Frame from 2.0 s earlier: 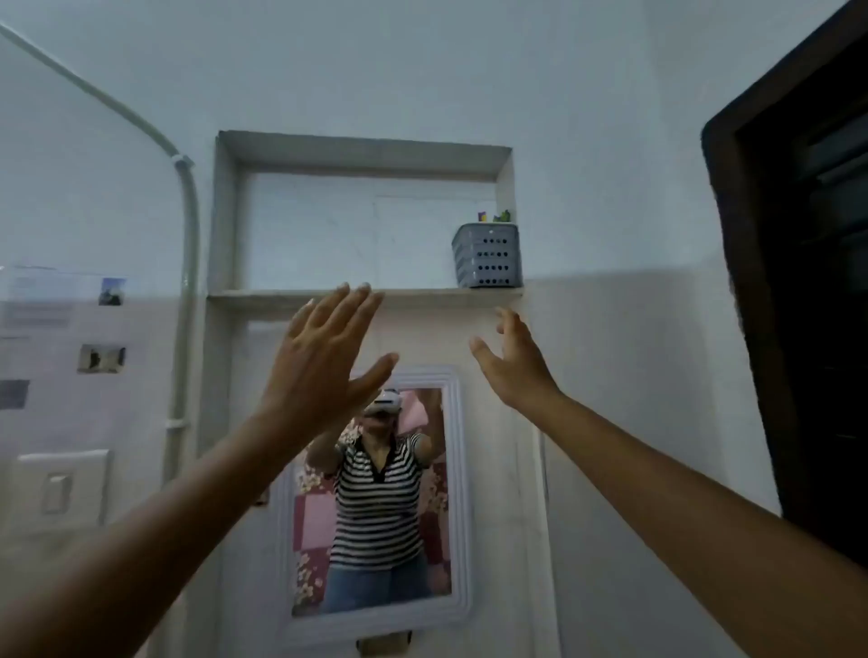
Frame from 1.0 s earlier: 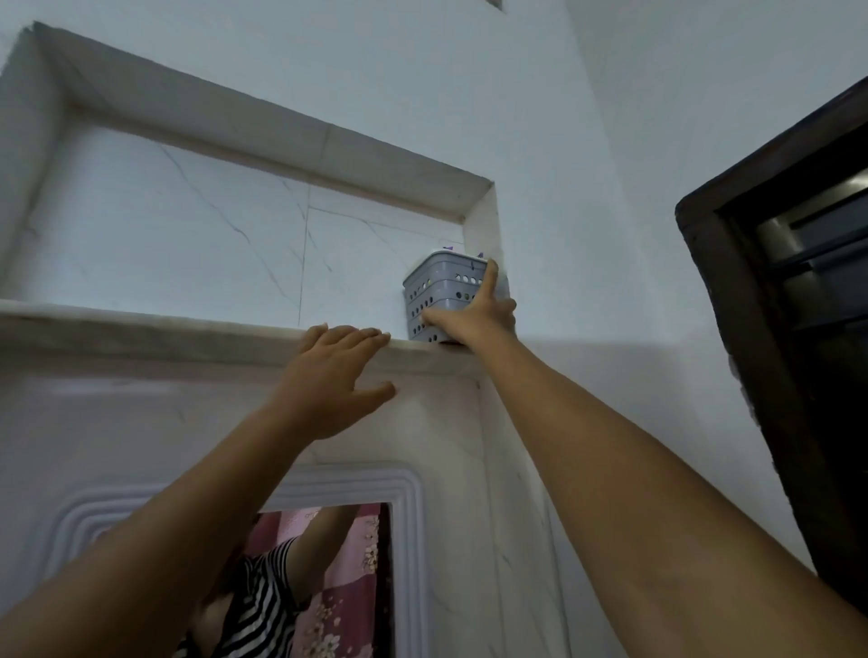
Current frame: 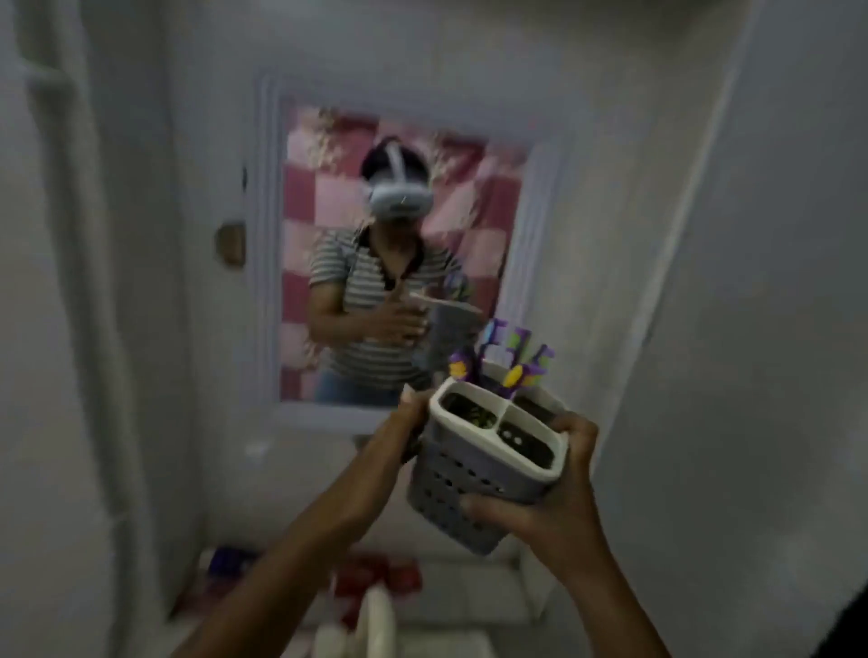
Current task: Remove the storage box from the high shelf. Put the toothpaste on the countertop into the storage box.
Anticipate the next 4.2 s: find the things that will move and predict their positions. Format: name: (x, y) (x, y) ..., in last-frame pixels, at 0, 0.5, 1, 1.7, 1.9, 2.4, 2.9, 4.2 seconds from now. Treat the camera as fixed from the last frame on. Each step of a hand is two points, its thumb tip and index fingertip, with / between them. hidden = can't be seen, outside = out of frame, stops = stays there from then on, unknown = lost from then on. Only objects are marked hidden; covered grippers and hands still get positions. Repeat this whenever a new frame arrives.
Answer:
gray perforated storage box: (486, 461) outside outside outside outside outside outside outside
wide red toothpaste tube: hidden (370, 577) (384, 574) (402, 489) (415, 530) (417, 657) outside outside
purple and red toothpaste tube: (241, 563) (241, 563) (241, 563) (241, 563) (241, 563) (241, 563) (264, 562) (426, 575)
left hand: (434, 376)/(461, 403) (286, 624)/(293, 618) (370, 596)/(367, 573) (390, 532)/(384, 504) (424, 558)/(421, 547) (395, 585)/(406, 571) (242, 569)/(251, 563) (411, 589)/(446, 588)
right hand: (459, 519)/(527, 436) outside/(481, 620) outside/(471, 642) outside/(488, 650) outside/(477, 653) outside/(481, 647) outside/(471, 632) outside/(486, 636)

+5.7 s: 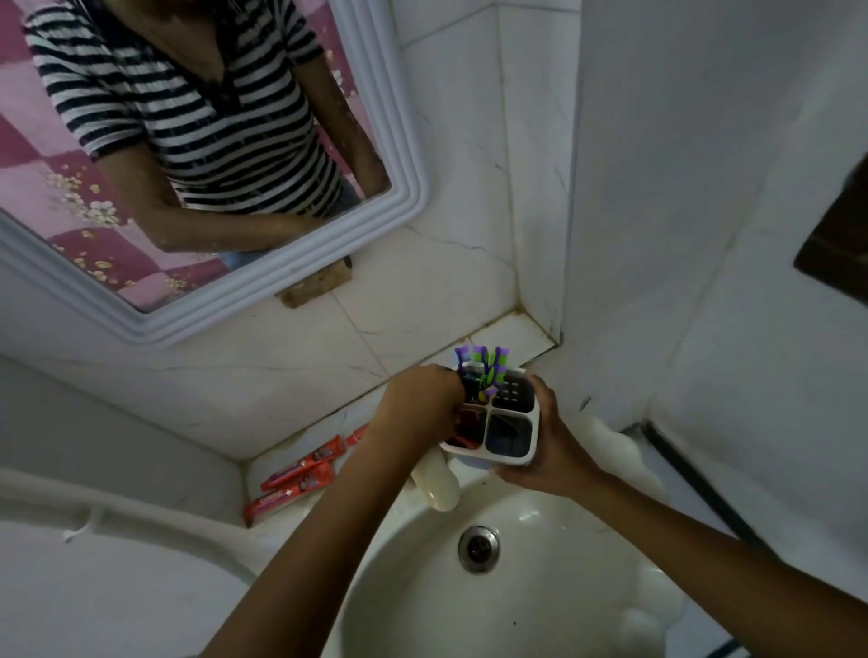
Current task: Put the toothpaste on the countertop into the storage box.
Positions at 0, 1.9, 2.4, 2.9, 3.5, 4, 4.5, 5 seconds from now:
small red toothpaste tube: (305, 463) (305, 463) (305, 463) (316, 455) (486, 351) (515, 390) hidden hidden
small red toothpaste tube: (289, 494) (504, 349) (521, 400) (514, 390) hidden hidden hidden hidden
slim red toothpaste tube: (358, 434) (358, 434) (358, 434) (358, 434) (358, 434) (358, 434) (399, 407) (444, 335)
left hand: (450, 405)/(447, 401) (529, 351)/(504, 317) (447, 345)/(424, 325) (318, 461)/(311, 455) (491, 356)/(465, 335) (451, 341)/(448, 337) (397, 420)/(388, 411) (453, 353)/(439, 323)

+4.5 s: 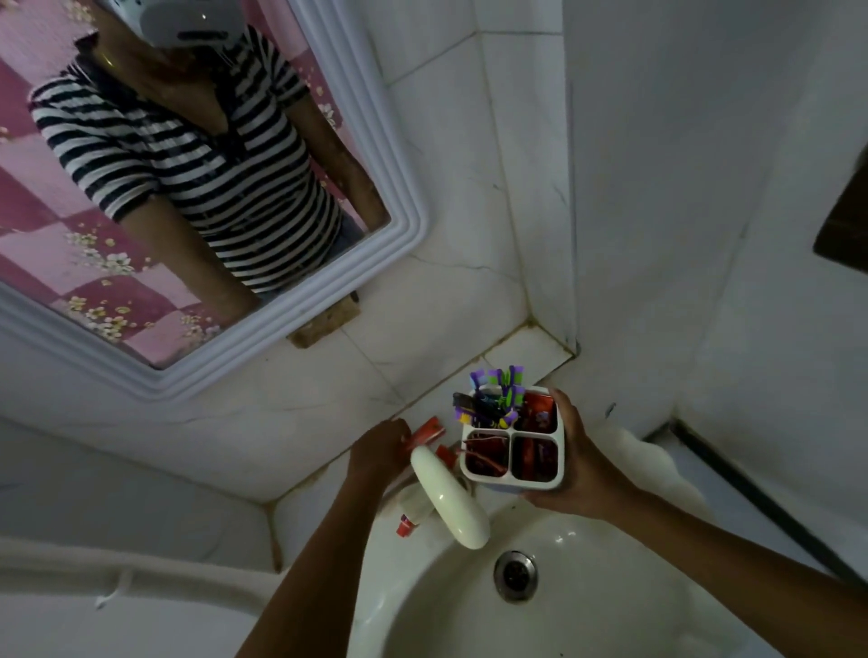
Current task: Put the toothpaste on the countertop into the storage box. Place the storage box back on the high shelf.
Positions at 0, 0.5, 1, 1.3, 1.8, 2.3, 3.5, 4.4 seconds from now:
gray perforated storage box: (513, 441) (511, 441) (509, 441) (511, 442) (511, 443) (511, 440) outside hidden
slim red toothpaste tube: (420, 436) (456, 368) (536, 409) hidden hidden hidden hidden hidden
red toothpaste tube with red cap: (426, 488) (426, 488) (426, 488) (429, 485) (408, 453) (505, 403) hidden hidden
left hand: (419, 448)/(409, 439) (470, 383)/(453, 353) (411, 403)/(408, 390) (451, 447)/(432, 453) (404, 421)/(405, 417) (469, 367)/(484, 360) unknown
right hand: (521, 492)/(543, 391) (518, 491)/(541, 382) (519, 496)/(542, 390) (524, 491)/(541, 389) (521, 493)/(544, 388) (518, 499)/(524, 395) unknown

